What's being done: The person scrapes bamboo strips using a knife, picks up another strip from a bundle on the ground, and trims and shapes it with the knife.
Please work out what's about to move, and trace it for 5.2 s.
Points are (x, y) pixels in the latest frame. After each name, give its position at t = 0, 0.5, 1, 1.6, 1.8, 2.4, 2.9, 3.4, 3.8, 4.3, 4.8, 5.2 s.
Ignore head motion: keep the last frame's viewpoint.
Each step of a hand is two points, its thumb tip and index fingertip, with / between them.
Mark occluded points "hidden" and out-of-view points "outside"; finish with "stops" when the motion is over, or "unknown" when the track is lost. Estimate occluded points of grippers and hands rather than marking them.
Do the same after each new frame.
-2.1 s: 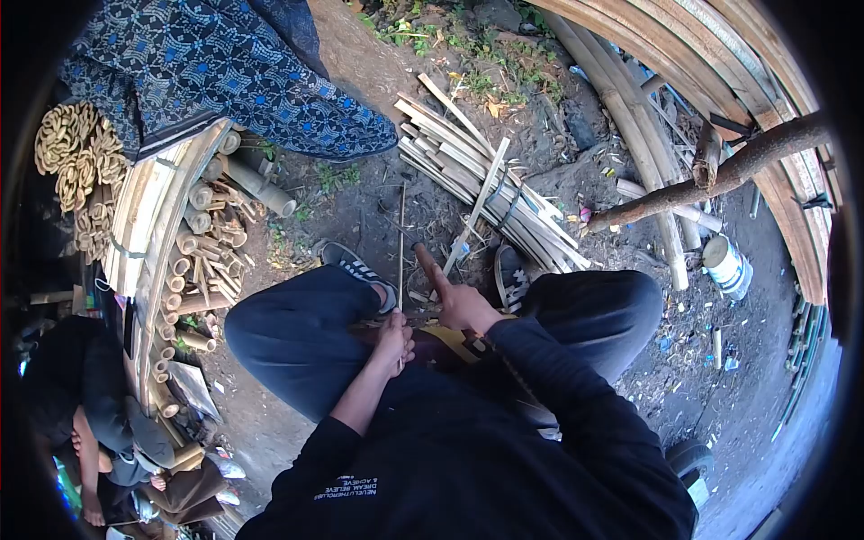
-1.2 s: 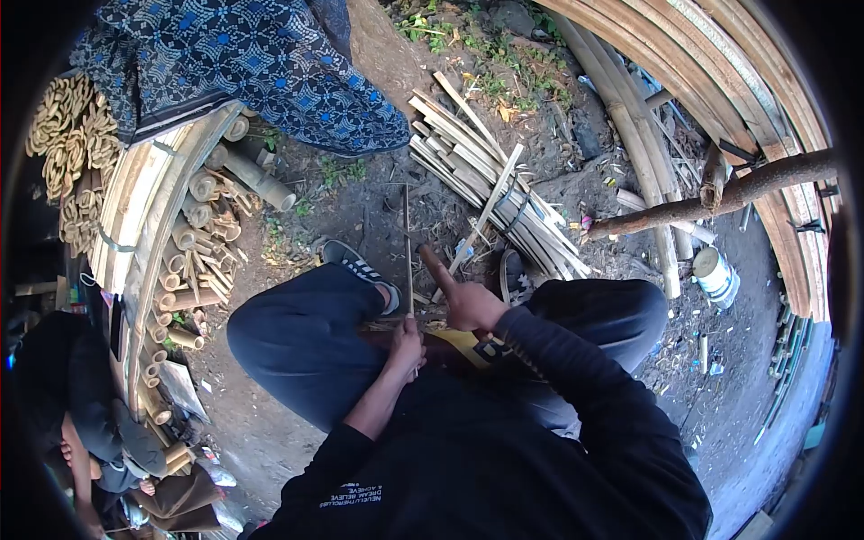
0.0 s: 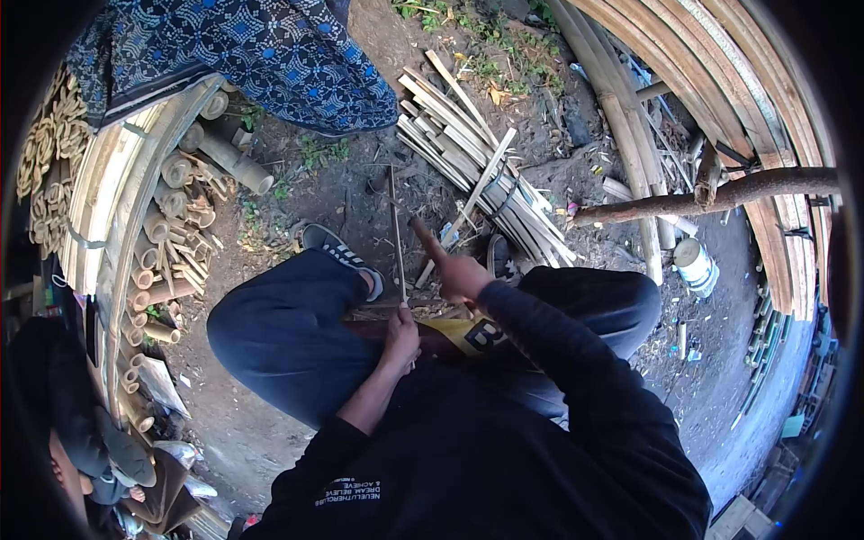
thin pale bamboo strip: (400, 256) (394, 254) (393, 253) (396, 251) (395, 251) (404, 263) (406, 266) (405, 268) (401, 269) (399, 269) (411, 259) (377, 262)
curved knife with wooden handle: (424, 235) (417, 237) (416, 241) (415, 213) (406, 189) (461, 214) (461, 230) (439, 232) (440, 243) (420, 259) (463, 247) (437, 222)
left hand: (402, 305)/(411, 320) (398, 304)/(411, 319) (396, 300)/(408, 316) (403, 304)/(412, 319) (400, 304)/(410, 319) (404, 303)/(413, 323) (402, 306)/(418, 310) (403, 306)/(418, 314) (402, 305)/(414, 315) (400, 306)/(411, 317) (402, 300)/(399, 285) (373, 312)/(383, 303)
right hand: (452, 290)/(442, 236) (444, 299)/(434, 243) (448, 296)/(431, 238) (441, 265)/(428, 211) (421, 234)/(412, 184) (471, 255)/(482, 227) (463, 274)/(473, 237) (453, 276)/(457, 234) (459, 284)/(453, 239) (450, 302)/(441, 255) (469, 263)/(457, 263) (463, 293)/(467, 228)

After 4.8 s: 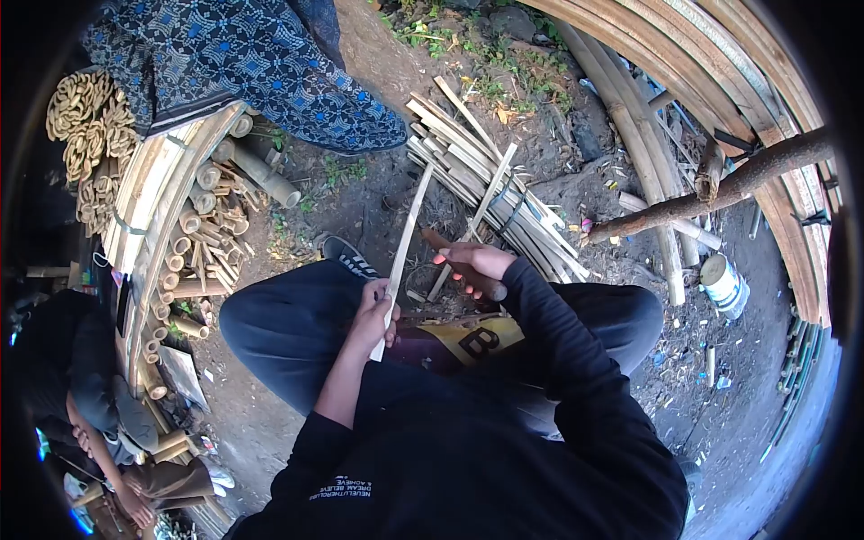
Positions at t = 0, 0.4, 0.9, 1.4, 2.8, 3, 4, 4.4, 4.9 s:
thin pale bamboo strip: (400, 259) (364, 258) (371, 258) (390, 261) stops
curved knife with wooden handle: (443, 247) (415, 222) (446, 224) (429, 234) (715, 351) (724, 383) (726, 409) (745, 437) (718, 304)
left hand: (388, 295)/(389, 283) (357, 301)/(369, 295) (363, 316)/(375, 311) (386, 305)/(397, 301) (394, 305)/(395, 296) (392, 305)/(394, 297) (393, 305)/(394, 300) (393, 308)/(394, 303) (394, 306)/(393, 294)
right hand: (448, 261)/(439, 262) (441, 289)/(444, 228) (452, 280)/(458, 227) (445, 296)/(447, 245) (488, 366)/(566, 281) (491, 369)/(580, 301) (505, 364)/(596, 319) (503, 381)/(600, 335) (521, 298)/(575, 251)

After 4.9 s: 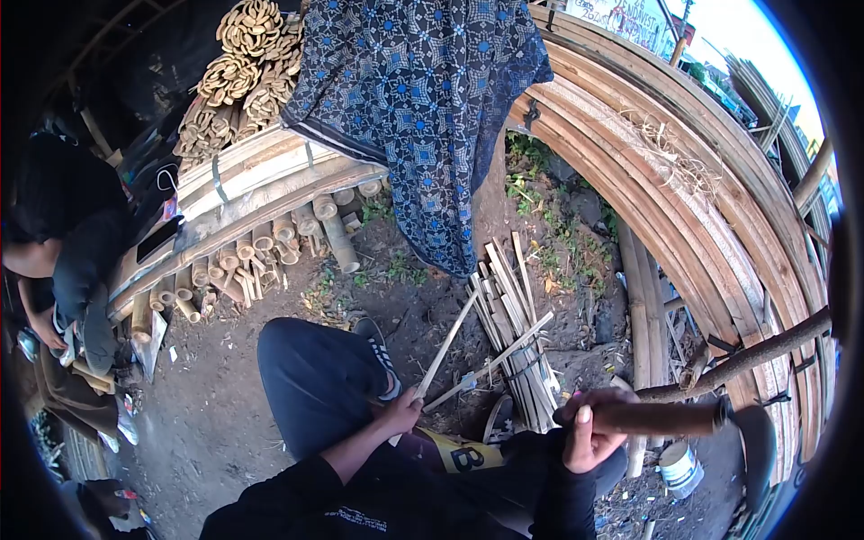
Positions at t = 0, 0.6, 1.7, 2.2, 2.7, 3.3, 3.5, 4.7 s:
thin pale bamboo strip: (436, 363) (440, 380) (436, 383) (438, 384) (443, 385) (437, 381) stops
curved knife with wooden handle: (679, 420) (472, 373) (467, 382) (456, 373) (452, 353) (450, 357) (449, 357) (462, 348)
left hand: (421, 401)/(421, 391) (428, 404)/(432, 407) (427, 401)/(428, 407) (431, 408)/(431, 412) (439, 412)/(444, 418) (432, 407)/(437, 413) stops
right hand: (579, 408)/(613, 389) (467, 408)/(477, 395) (474, 428)/(481, 391) (456, 420)/(466, 374) (454, 398)/(457, 349) (451, 401)/(455, 352) (445, 404)/(454, 351) (467, 390)/(470, 353)

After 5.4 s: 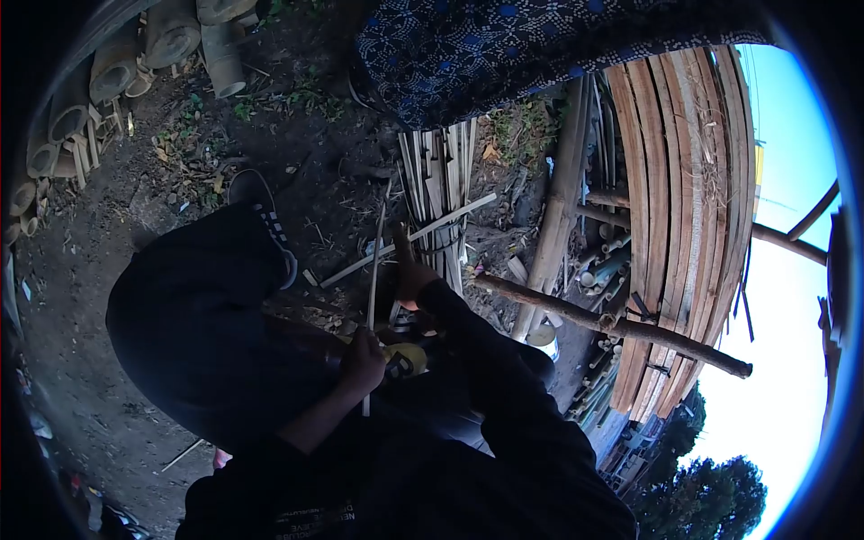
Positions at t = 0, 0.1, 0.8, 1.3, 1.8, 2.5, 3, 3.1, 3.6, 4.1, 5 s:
curved knife with wooden handle: (402, 243) (401, 255) (387, 272) (406, 294) (400, 297) (400, 277) (397, 267) (396, 265) (400, 245) (401, 217) (409, 287)
right hand: (406, 295)/(407, 231) (410, 304)/(410, 241) (381, 290)/(370, 274) (399, 337)/(415, 292) (401, 352)/(414, 301) (400, 341)/(413, 280) (398, 321)/(411, 265) (399, 320)/(409, 264) (396, 304)/(410, 244) (388, 266)/(402, 208) (402, 334)/(421, 291)

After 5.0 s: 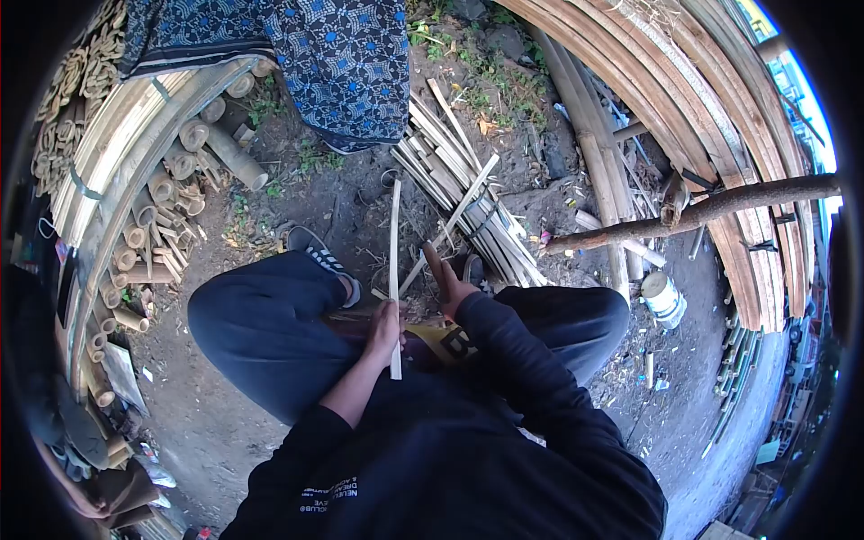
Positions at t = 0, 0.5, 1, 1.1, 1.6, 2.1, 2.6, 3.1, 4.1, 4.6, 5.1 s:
thin pale bamboo strip: (393, 275) (391, 272) (392, 274) (392, 274) (391, 275) (398, 261) (426, 154) (445, 161) (346, 194) (353, 210) (379, 274)
curved knife with wooden handle: (433, 259) (421, 280) (423, 269) (421, 261) (410, 204) (446, 263) (476, 208) (460, 219) (481, 209) (473, 217) (460, 233)
left hand: (391, 301)/(404, 306) (390, 300)/(403, 298) (391, 301)/(397, 306) (392, 302)/(398, 308) (394, 301)/(399, 304) (394, 296)/(407, 303) (449, 248)/(454, 243) (428, 64)/(443, 56) (200, 215)/(252, 204) (286, 187)/(320, 197) (355, 303)/(358, 295)
right hand: (444, 303)/(448, 259) (451, 335)/(441, 283) (449, 319)/(437, 271) (445, 307)/(435, 260) (419, 241)/(415, 199) (450, 306)/(455, 277) (460, 284)/(470, 257) (479, 295)/(489, 261) (463, 256)/(476, 243) (460, 265)/(468, 252) (454, 274)/(461, 257)

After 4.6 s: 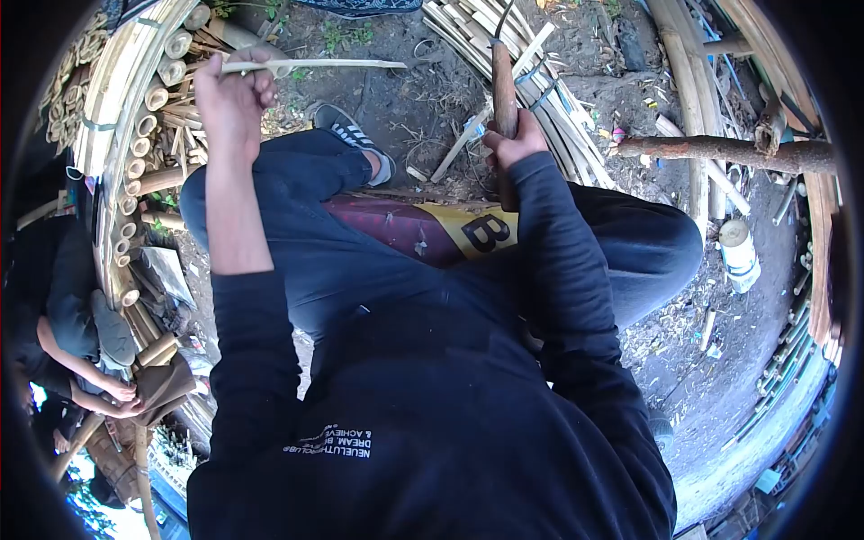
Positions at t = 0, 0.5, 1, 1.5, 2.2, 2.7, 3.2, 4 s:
thin pale bamboo strip: (308, 63) (339, 133) (372, 145) (392, 136) (399, 134) (405, 131) stops
curved knife with wooden handle: (504, 78) (488, 96) (487, 103) (458, 129) (444, 143) (430, 124) (405, 90) (410, 116)
left hand: (219, 59)/(264, 58) (306, 168)/(316, 159) (355, 204)/(358, 185) (398, 206)/(406, 199) (408, 202)/(417, 207) (413, 201)/(425, 204) (410, 197)/(421, 204) (410, 192)/(418, 207)
right hand: (483, 134)/(501, 122) (475, 145)/(491, 128) (474, 134)/(492, 134) (452, 180)/(467, 155) (478, 212)/(480, 151) (473, 195)/(459, 134) (432, 158)/(422, 109) (443, 166)/(427, 115)

